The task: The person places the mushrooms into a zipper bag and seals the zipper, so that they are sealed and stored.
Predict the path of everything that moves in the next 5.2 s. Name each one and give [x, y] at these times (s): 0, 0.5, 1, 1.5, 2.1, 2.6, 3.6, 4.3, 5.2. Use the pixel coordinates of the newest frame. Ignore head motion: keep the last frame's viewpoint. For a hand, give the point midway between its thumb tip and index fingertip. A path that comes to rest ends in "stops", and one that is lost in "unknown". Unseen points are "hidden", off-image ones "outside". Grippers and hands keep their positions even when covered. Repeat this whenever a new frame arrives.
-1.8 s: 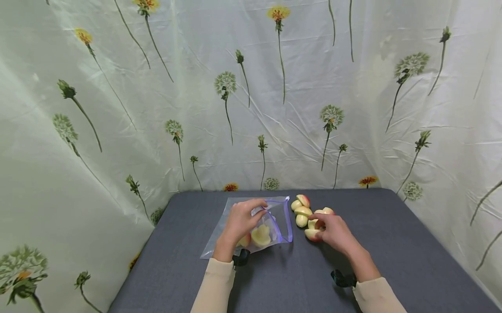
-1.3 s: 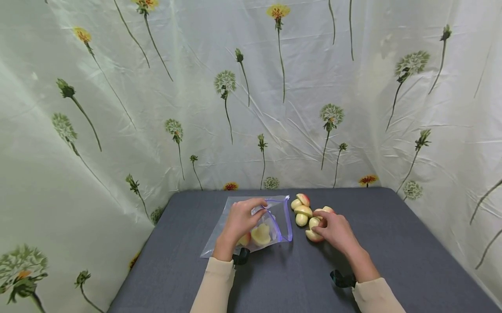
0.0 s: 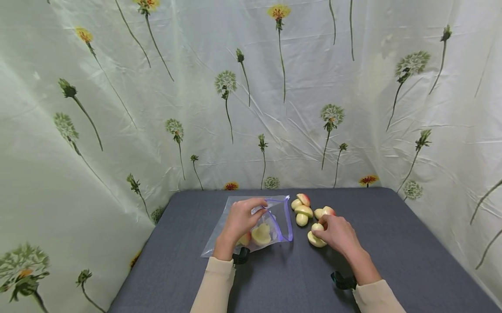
cream mushroom with red cap: [317, 236] [318, 237] [320, 237] [319, 233] [315, 229] [311, 226] [296, 226] [283, 227] [273, 228]
right hand: [316, 232] [316, 232] [319, 233] [318, 228] [315, 224] [311, 222] [296, 222] [282, 224] [273, 224]

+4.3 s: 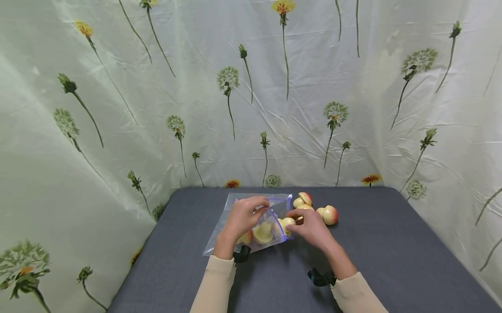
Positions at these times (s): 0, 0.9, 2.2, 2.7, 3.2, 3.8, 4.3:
cream mushroom with red cap: [285, 226] [274, 227] [268, 226] [270, 221] [263, 230] stops
right hand: [284, 223] [275, 223] [267, 224] [270, 218] [267, 225] [274, 222] [284, 217]

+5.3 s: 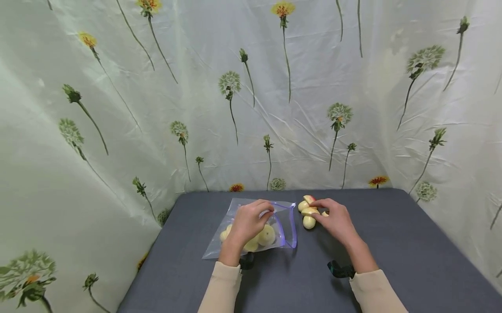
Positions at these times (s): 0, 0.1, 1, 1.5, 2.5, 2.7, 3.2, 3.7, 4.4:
cream mushroom with red cap: [328, 215] [328, 215] [329, 215] [329, 215] [332, 217] [333, 217] [334, 217] [337, 220] [339, 223]
right hand: [310, 211] [313, 211] [323, 211] [323, 215] [331, 218] [330, 219] [331, 219] [332, 218] [336, 219]

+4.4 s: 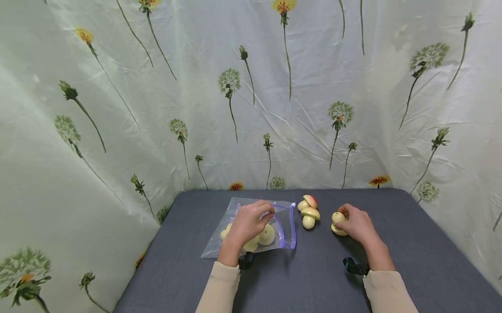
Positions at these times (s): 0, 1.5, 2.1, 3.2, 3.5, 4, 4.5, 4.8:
cream mushroom with red cap: [339, 223] [339, 221] [337, 217] [324, 215] [316, 216] [303, 216] [293, 216] [287, 217]
right hand: [336, 219] [336, 217] [336, 214] [324, 213] [316, 214] [305, 215] [293, 216] [288, 216]

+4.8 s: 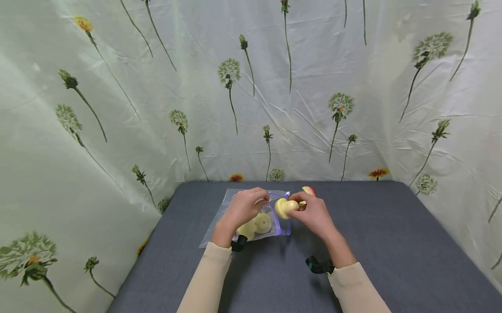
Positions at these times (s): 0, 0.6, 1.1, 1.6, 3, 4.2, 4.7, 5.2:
cream mushroom with red cap: [285, 208] [277, 211] [272, 214] [269, 213] [258, 210] hidden hidden hidden
right hand: [286, 208] [277, 212] [272, 214] [269, 213] [258, 213] [268, 209] [282, 206] [297, 204]

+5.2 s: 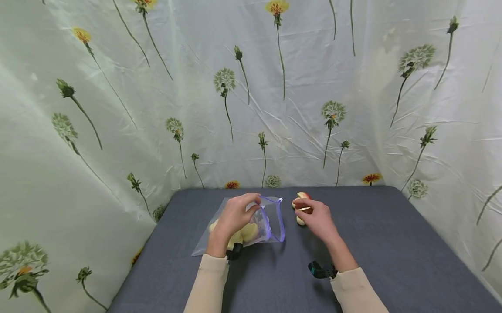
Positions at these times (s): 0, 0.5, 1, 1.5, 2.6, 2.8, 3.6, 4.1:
left hand: [259, 207] [259, 211] [261, 215] [261, 221] [263, 224] [263, 224] [265, 225] [263, 218]
right hand: [292, 209] [300, 210] [301, 216] [295, 220] [302, 226] [301, 223] [304, 219] [304, 218]

